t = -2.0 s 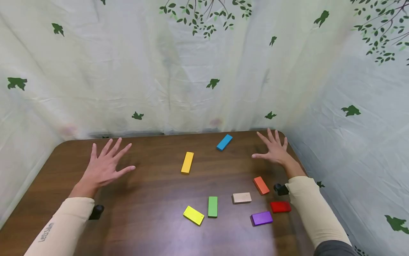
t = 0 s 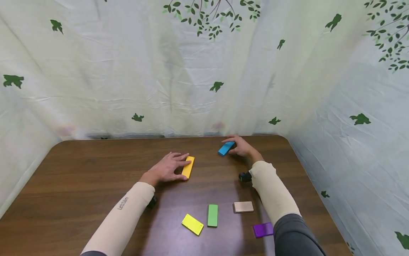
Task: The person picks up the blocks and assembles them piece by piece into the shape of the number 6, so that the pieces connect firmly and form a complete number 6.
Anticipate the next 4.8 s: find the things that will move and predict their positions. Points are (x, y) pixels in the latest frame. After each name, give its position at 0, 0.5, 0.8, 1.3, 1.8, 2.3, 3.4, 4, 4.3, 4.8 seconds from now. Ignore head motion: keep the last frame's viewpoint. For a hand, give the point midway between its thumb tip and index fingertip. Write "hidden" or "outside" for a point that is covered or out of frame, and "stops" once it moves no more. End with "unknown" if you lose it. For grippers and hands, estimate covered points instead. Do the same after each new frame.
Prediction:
blue block: (226, 148) (226, 148) (226, 148) (226, 148) (225, 148) (220, 148) (205, 148) (199, 149) stops
right hand: (220, 147) (220, 147) (220, 148) (221, 147) (220, 147) (216, 146) (202, 146) (195, 147) stops

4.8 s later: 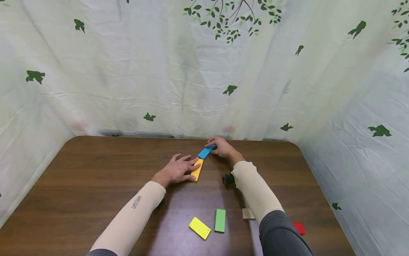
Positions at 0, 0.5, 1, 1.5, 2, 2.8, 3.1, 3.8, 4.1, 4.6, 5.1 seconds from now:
orange block: hidden hidden hidden hidden (276, 204) (276, 204) (276, 204) (276, 201) (276, 201) (274, 199) (270, 196)
right hand: (202, 149) (201, 149) (203, 149) (213, 150) (227, 161) (246, 182) (254, 187) (264, 198) (265, 199) (263, 197) (259, 193)

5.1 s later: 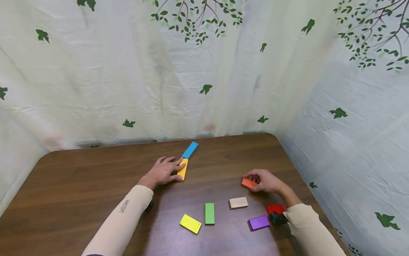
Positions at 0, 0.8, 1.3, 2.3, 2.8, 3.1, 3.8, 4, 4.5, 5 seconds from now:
orange block: (251, 184) (236, 181) (225, 180) (208, 180) (200, 181) (196, 182) (190, 185) stops
right hand: (241, 184) (230, 180) (219, 179) (201, 180) (193, 182) (188, 183) (183, 185) stops

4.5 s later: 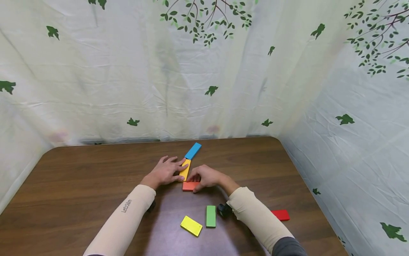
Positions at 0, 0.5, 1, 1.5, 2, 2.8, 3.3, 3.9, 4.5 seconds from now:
right hand: (184, 186) (184, 186) (184, 186) (184, 185) (194, 181) (218, 192) (230, 201) (234, 207) (232, 203)

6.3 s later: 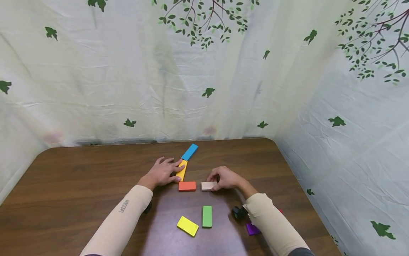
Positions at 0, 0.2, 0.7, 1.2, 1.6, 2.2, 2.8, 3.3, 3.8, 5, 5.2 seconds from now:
right hand: (204, 186) (203, 186) (200, 184) (199, 184) (198, 184) (198, 185) (198, 185) (198, 185) (198, 185) (235, 188) (242, 192)

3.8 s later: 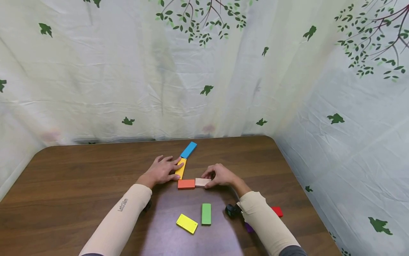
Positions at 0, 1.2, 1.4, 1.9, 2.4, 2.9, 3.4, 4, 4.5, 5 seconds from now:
red block: (277, 211) (277, 211) (277, 211) (277, 211) (276, 213) (272, 209) (261, 202) (249, 195) (240, 189) (231, 187)
right hand: (197, 183) (234, 186) (241, 189) (257, 201) (264, 210) (262, 208) (252, 202) (241, 195) (231, 189) (222, 186)

